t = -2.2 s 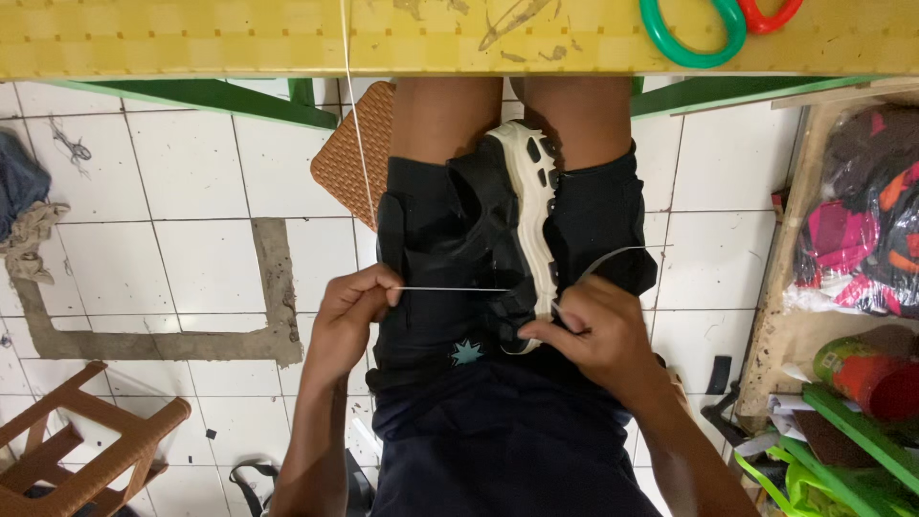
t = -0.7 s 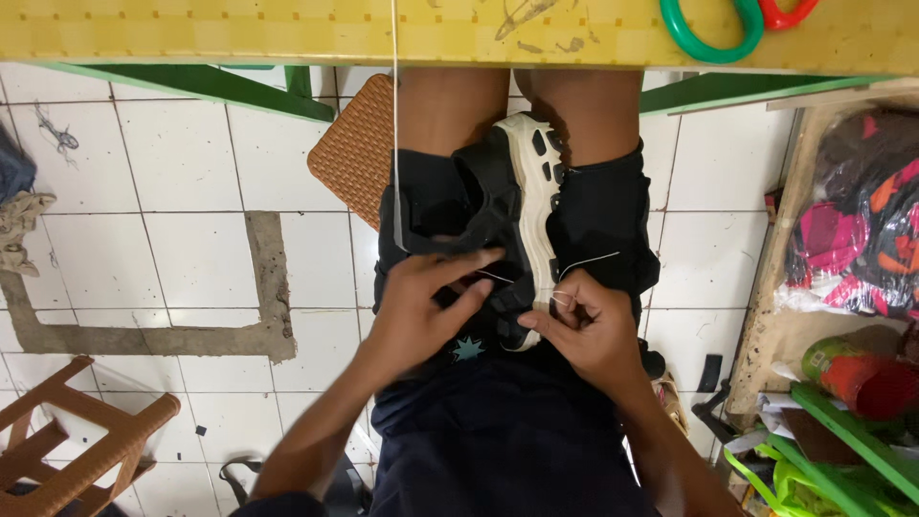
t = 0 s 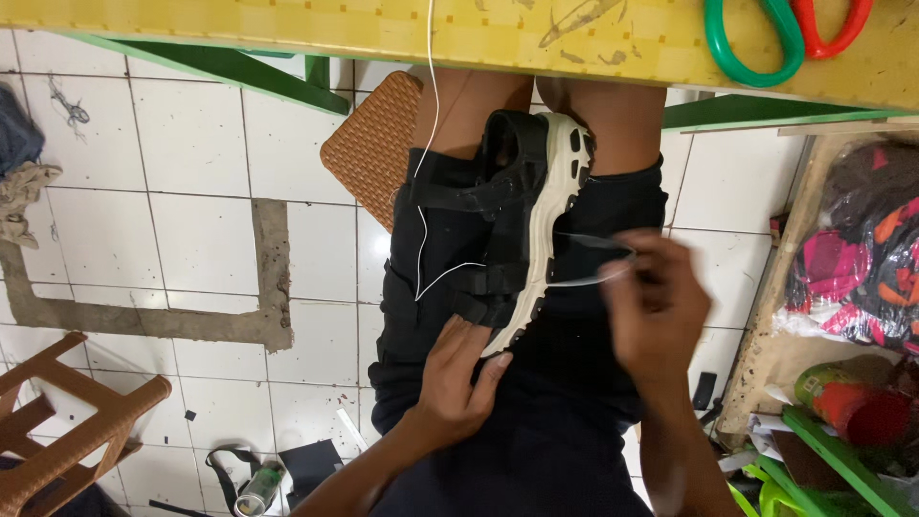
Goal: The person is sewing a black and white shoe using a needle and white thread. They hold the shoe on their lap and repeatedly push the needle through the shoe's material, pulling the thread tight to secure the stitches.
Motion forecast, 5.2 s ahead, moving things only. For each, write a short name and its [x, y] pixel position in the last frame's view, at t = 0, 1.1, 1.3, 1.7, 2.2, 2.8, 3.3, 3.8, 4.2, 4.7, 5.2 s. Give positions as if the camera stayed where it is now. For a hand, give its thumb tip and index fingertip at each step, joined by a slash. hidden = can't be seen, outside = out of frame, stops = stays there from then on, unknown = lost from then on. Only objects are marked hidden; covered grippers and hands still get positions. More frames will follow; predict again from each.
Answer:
black and white sandal shoe: [523, 230] [526, 229] [525, 228] [526, 225] [526, 225] [528, 224] [538, 228] [588, 220] [518, 270] [529, 258] [524, 227]
sewing needle with handle (awl): [610, 244] [562, 312] [571, 314] [576, 311] [577, 310] [563, 299] [575, 304] [577, 310] [579, 316] [589, 308] [561, 282]
white thread: [452, 269] [454, 266] [454, 266] [454, 266] [454, 266] [454, 266] [454, 266] [454, 266] [454, 266] [431, 258] [422, 232]
left hand: [503, 352]/[508, 328] [504, 349]/[508, 325] [503, 347]/[510, 316] [503, 344]/[509, 323] [505, 345]/[512, 322] [514, 343]/[515, 336] [520, 354]/[520, 350] [515, 371]/[512, 366] [504, 366]/[499, 343] [529, 312]/[556, 285] [510, 295]/[513, 302]
right hand: [611, 263]/[626, 243] [561, 315]/[539, 293] [564, 315]/[538, 293] [565, 310]/[537, 293] [563, 309]/[536, 293] [562, 302]/[525, 261] [560, 307]/[549, 288] [581, 342]/[616, 339] [568, 320]/[586, 321] [580, 312]/[594, 318] [567, 287]/[563, 291]

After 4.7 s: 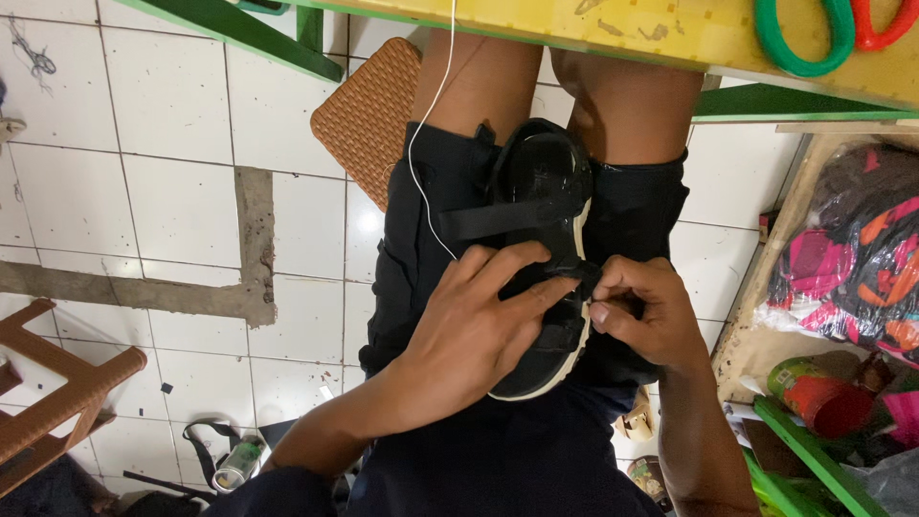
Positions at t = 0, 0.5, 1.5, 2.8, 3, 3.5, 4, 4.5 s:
black and white sandal shoe: [540, 247] [537, 215] [541, 217] stops
sewing needle with handle (awl): [597, 302] [570, 274] [568, 277] [621, 307] [630, 336] [611, 325] [593, 314] [574, 304]
white thread: [442, 244] [433, 216] [490, 218] [583, 291] [587, 301] [537, 284] [606, 266] [486, 270]
left hand: [540, 305]/[570, 278] [520, 286]/[522, 293] [556, 300]/[550, 267] [570, 324]/[546, 271] [573, 317]/[549, 273] [560, 314]/[548, 275] [501, 284]/[538, 272] [418, 262]/[408, 288]
right hand: [587, 305]/[601, 312] [576, 279]/[572, 283] [568, 280]/[579, 288] [622, 289]/[611, 301] [624, 305]/[612, 317] [597, 306]/[581, 268] [589, 304]/[624, 237] [534, 312]/[590, 336]

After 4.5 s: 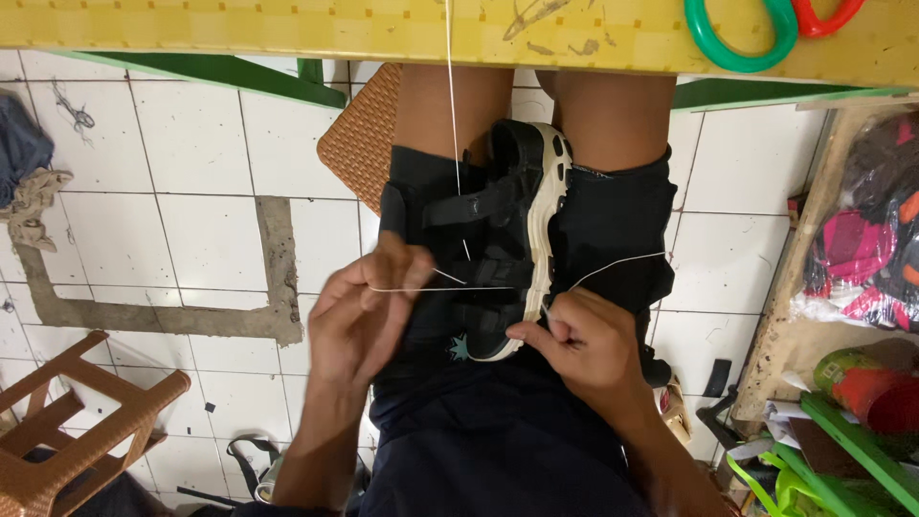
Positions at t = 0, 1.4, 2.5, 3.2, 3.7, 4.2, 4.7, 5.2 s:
sewing needle with handle (awl): [550, 314] hidden [555, 318] [556, 316] [550, 302] [551, 302] [561, 296] [558, 298]
white thread: [452, 289] [514, 288] [431, 274] [431, 274] [431, 274] [431, 274] [471, 245] [460, 259]
left hand: [380, 287]/[375, 312] [498, 297]/[516, 302] [519, 344]/[509, 312] [521, 339]/[513, 311] [522, 340]/[520, 303] [520, 339]/[519, 306] [516, 294]/[526, 278] [522, 325]/[527, 331]
right hand: [511, 324]/[567, 345] [518, 326]/[543, 313] [563, 326]/[542, 304] [565, 321]/[541, 300] [550, 300]/[533, 294] [542, 295]/[526, 294] [564, 301]/[565, 297] [559, 302]/[572, 309]

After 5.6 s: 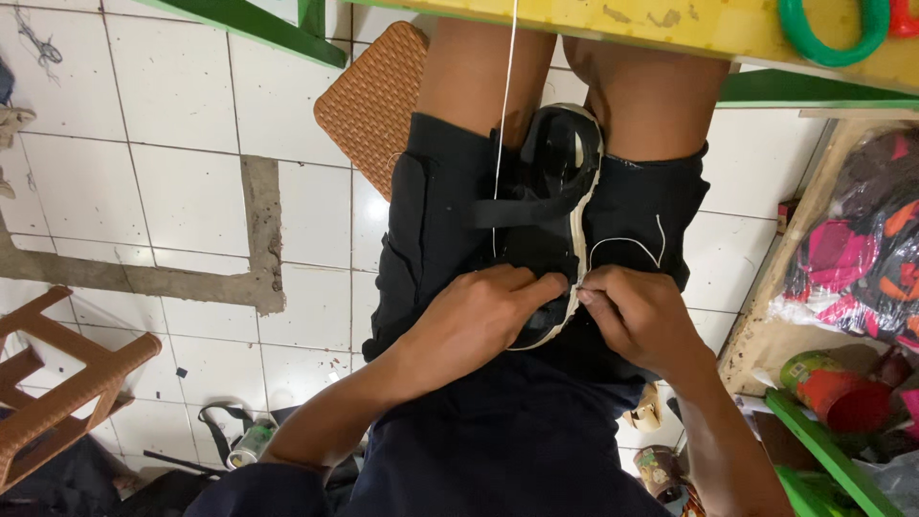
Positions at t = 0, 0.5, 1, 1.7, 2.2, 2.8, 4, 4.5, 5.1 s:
black and white sandal shoe: [546, 223] [549, 221] [554, 228] [553, 228] [560, 227] [560, 230] [561, 234] [550, 227] [558, 223]
sewing needle with handle (awl): [582, 289] [596, 289] [617, 343] [606, 322] [601, 278] [618, 295] hidden [589, 314] hidden
white thread: [495, 241] [491, 243] [598, 303] [595, 275] [598, 275] [602, 259] [606, 282] [508, 272] [543, 284]
left hand: [538, 291]/[551, 300] [577, 318]/[575, 269] [550, 296]/[552, 299] [577, 319]/[553, 299] [580, 325]/[558, 295] [551, 300]/[566, 295] [548, 298]/[559, 296] [465, 263]/[478, 287] [540, 298]/[559, 296]
right hand: [579, 291]/[580, 288] [594, 289]/[623, 281] [629, 310]/[618, 308] [611, 331]/[598, 313] [604, 286]/[614, 242] [602, 280]/[634, 238] [689, 283]/[700, 243] [542, 327]/[597, 346] [541, 322]/[570, 306]

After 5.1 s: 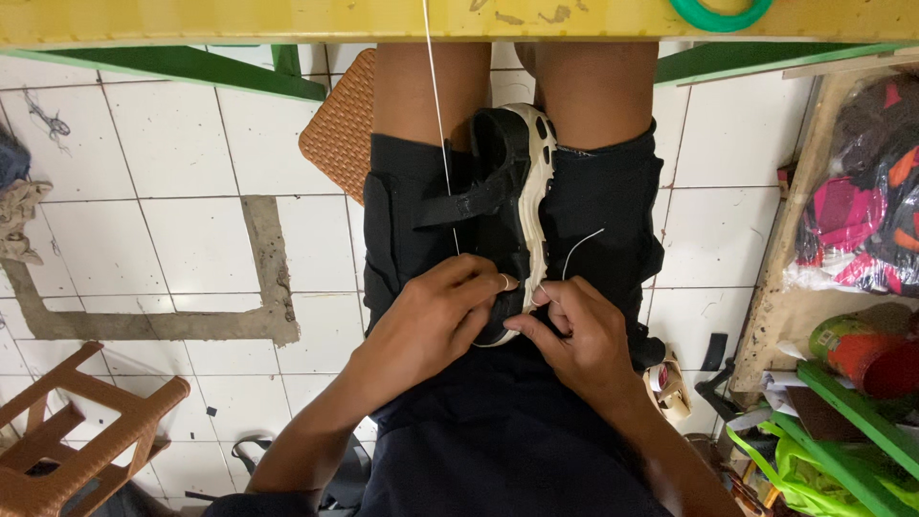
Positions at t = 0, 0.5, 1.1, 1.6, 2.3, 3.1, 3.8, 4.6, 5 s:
sewing needle with handle (awl): hidden hidden hidden [613, 242] [560, 309] [549, 296] [541, 290] [561, 283] [556, 288]
white thread: [508, 281] [509, 283] [467, 276] [457, 269] [457, 269] [457, 269] [457, 269] [449, 256] [465, 249]
left hand: [494, 295]/[512, 291] [494, 295]/[518, 291] [472, 349]/[451, 327] [516, 331]/[503, 289] [520, 328]/[508, 294] [521, 325]/[513, 296] [515, 321]/[508, 294] [503, 302]/[510, 279] [494, 277]/[512, 265]
right hand: [510, 318]/[536, 300] [509, 316]/[537, 307] [544, 305]/[535, 307] [642, 247]/[638, 243] [555, 305]/[534, 291] [554, 307]/[523, 262] [539, 291]/[516, 255] [554, 290]/[560, 255] [557, 289]/[559, 287]

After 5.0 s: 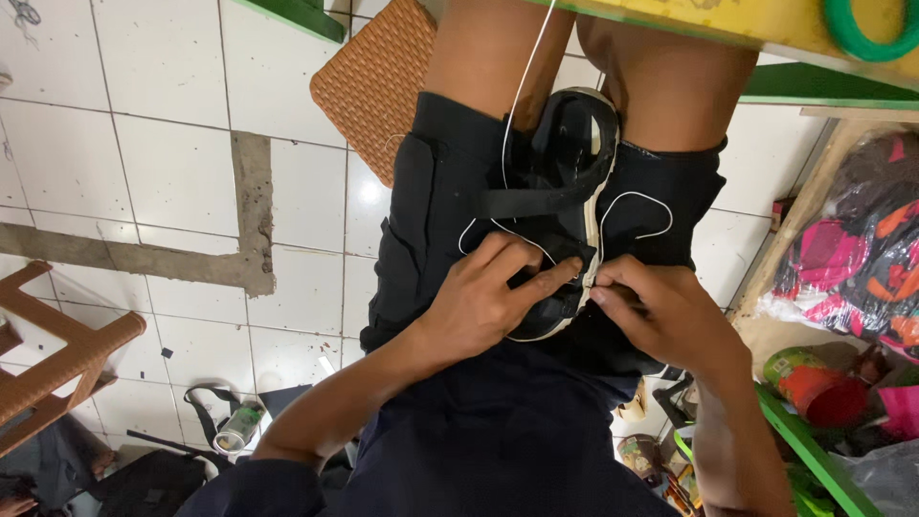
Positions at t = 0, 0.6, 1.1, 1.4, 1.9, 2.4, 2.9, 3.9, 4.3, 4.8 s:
black and white sandal shoe: [557, 213] [563, 213] [565, 214] [566, 213] [575, 221] [574, 224] [567, 219] stops
sewing needle with handle (awl): [597, 290] [584, 287] [581, 283] [600, 294] [640, 350] [619, 315] [599, 286] [585, 313] hidden hidden
white thread: [520, 236] [511, 234] [511, 236] [511, 234] [627, 307] [600, 306] [601, 262] [493, 266] [538, 281] [550, 278]
left hand: [549, 271]/[571, 261] [567, 314]/[569, 320] [563, 296]/[561, 300] [593, 319]/[589, 283] [573, 297]/[574, 296] [546, 280]/[557, 282] [536, 279]/[559, 277] [442, 239]/[443, 268] [521, 293]/[542, 301] [538, 290]/[560, 294]
right hand: [598, 291]/[600, 290] [591, 297]/[599, 300] [586, 290]/[592, 289] [590, 297]/[629, 293] [660, 322]/[656, 317] [627, 341]/[631, 308] [599, 285]/[590, 281] [543, 321]/[597, 344] [544, 323]/[581, 281] [544, 315]/[575, 317]

